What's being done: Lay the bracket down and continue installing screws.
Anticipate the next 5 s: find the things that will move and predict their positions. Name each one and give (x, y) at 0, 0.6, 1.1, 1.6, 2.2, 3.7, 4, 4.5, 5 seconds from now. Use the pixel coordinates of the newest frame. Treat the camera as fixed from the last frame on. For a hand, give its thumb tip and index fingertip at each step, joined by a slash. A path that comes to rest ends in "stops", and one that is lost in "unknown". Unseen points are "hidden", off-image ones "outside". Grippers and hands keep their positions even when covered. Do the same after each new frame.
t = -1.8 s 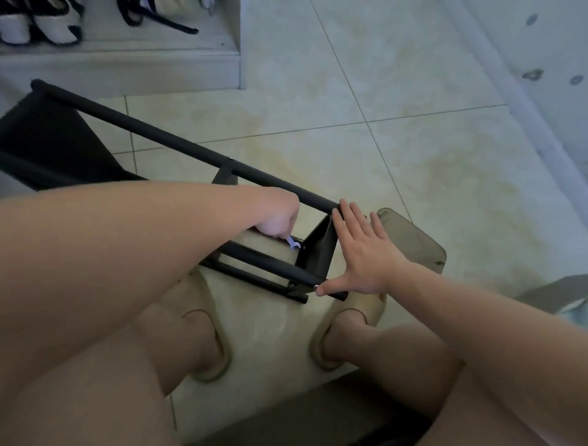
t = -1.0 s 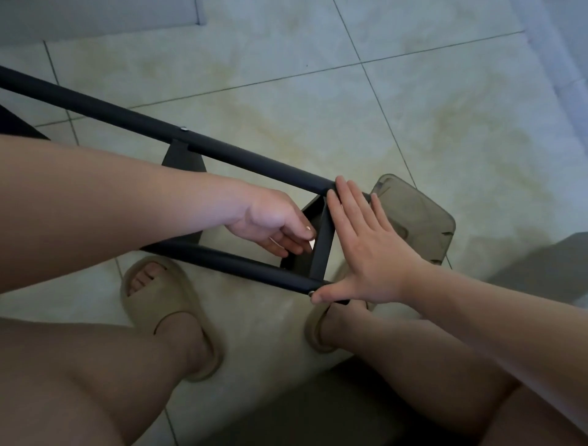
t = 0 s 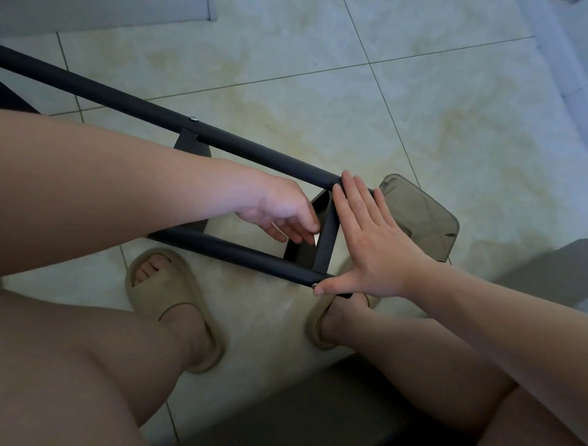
small silver wrench: (316, 239) (314, 239) (316, 232) (312, 238) (312, 235) (295, 245) (305, 240) (308, 231) (308, 234)
left hand: (313, 229)/(315, 233) (313, 231)/(315, 234) (313, 223)/(314, 226) (309, 227)/(309, 230) (310, 226)/(310, 232) (286, 240)/(287, 245) (301, 235)/(304, 238) (306, 221)/(309, 223) (306, 222)/(307, 228)

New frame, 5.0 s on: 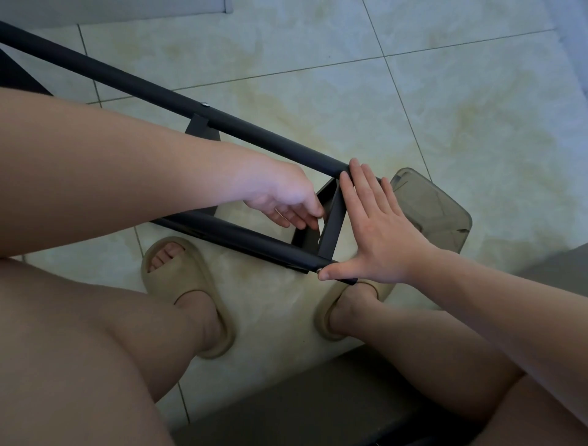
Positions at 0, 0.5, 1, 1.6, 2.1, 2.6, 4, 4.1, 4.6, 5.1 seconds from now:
small silver wrench: (321, 223) (319, 223) (321, 222) (317, 224) (308, 233) (311, 230) (319, 221) (320, 219) (320, 216) (319, 221)
left hand: (320, 212)/(320, 218) (318, 210)/(319, 216) (321, 212)/(321, 218) (313, 215)/(310, 221) (296, 229)/(297, 237) (303, 227)/(304, 232) (318, 207)/(318, 211) (319, 205)/(320, 210) (320, 204)/(321, 210) (320, 210)/(317, 218)

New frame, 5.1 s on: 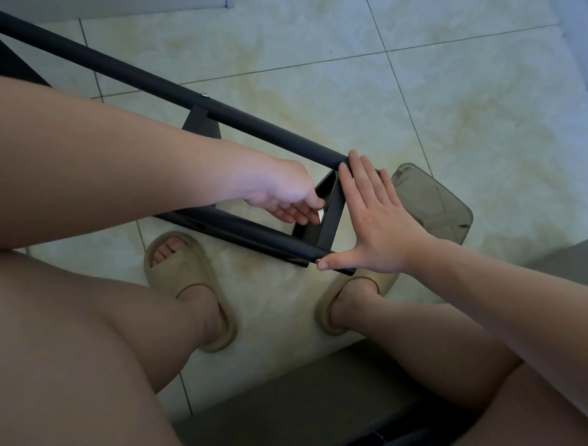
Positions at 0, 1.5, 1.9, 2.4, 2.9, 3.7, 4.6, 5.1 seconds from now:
small silver wrench: (321, 215) (308, 229) (310, 229) (323, 201) (323, 204) (321, 211) (316, 214) (310, 218)
left hand: (321, 204)/(319, 212) (298, 224)/(296, 232) (302, 225)/(300, 232) (323, 193)/(322, 197) (324, 189)/(325, 192) (321, 202)/(322, 209) (310, 204)/(312, 213) (297, 210)/(300, 221)

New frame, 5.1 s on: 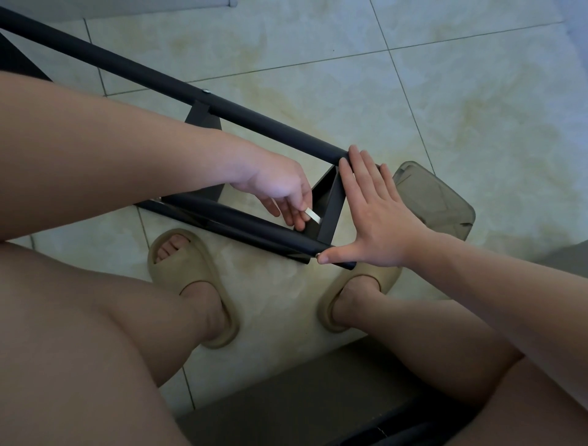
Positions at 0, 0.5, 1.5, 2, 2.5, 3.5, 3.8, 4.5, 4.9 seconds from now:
black metal shelf rack: (196, 155) (195, 156) (179, 162) (165, 143) (168, 126) (184, 121) stops
small silver wrench: (312, 215) (309, 223) (276, 107) (262, 73) (248, 131) (271, 168) (279, 178) (284, 157) (288, 153)
left hand: (300, 207)/(303, 218) (295, 219)/(298, 228) (255, 97)/(257, 106) (232, 70)/(241, 74) (231, 137)/(235, 136) (260, 165)/(262, 171) (267, 173)/(270, 176) (284, 148)/(283, 147) (287, 146)/(288, 148)
right hand: (313, 257)/(342, 157) (314, 257)/(342, 158) (342, 196)/(355, 172) (342, 152)/(358, 126) (305, 161)/(325, 145) (290, 192)/(286, 120) (287, 189)/(284, 124) stops

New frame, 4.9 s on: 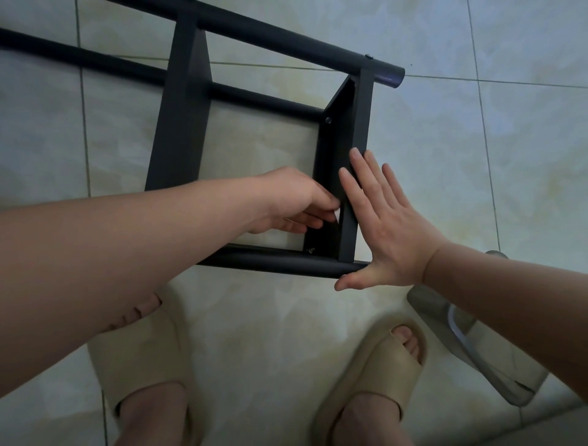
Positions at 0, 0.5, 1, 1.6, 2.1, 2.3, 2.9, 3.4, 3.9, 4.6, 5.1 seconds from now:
small silver wrench: (337, 214) (336, 215) (335, 220) (329, 224) (323, 234) (321, 236) (320, 230) (334, 218) (334, 220) (335, 219) (331, 222)
left hand: (338, 203)/(339, 207) (333, 204)/(336, 207) (336, 209)/(335, 215) (322, 215)/(324, 222) (307, 229)/(311, 240) (304, 235)/(310, 246) (311, 218)/(316, 221) (334, 207)/(335, 206) (335, 204)/(335, 208) (337, 206)/(335, 214) (329, 209)/(329, 217)

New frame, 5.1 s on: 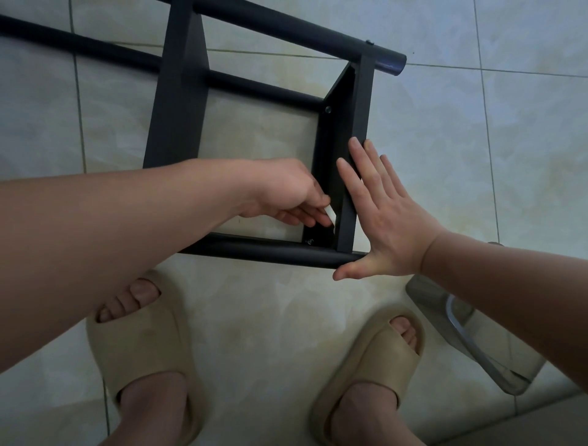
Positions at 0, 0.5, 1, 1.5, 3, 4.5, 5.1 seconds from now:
small silver wrench: (330, 213) (326, 218) (321, 224) (318, 224) (333, 212) (325, 217) (321, 223)
left hand: (328, 200)/(328, 208) (317, 207)/(318, 215) (306, 220)/(310, 229) (303, 222)/(305, 229) (332, 197)/(332, 202) (311, 209)/(316, 219) (306, 220)/(311, 230)

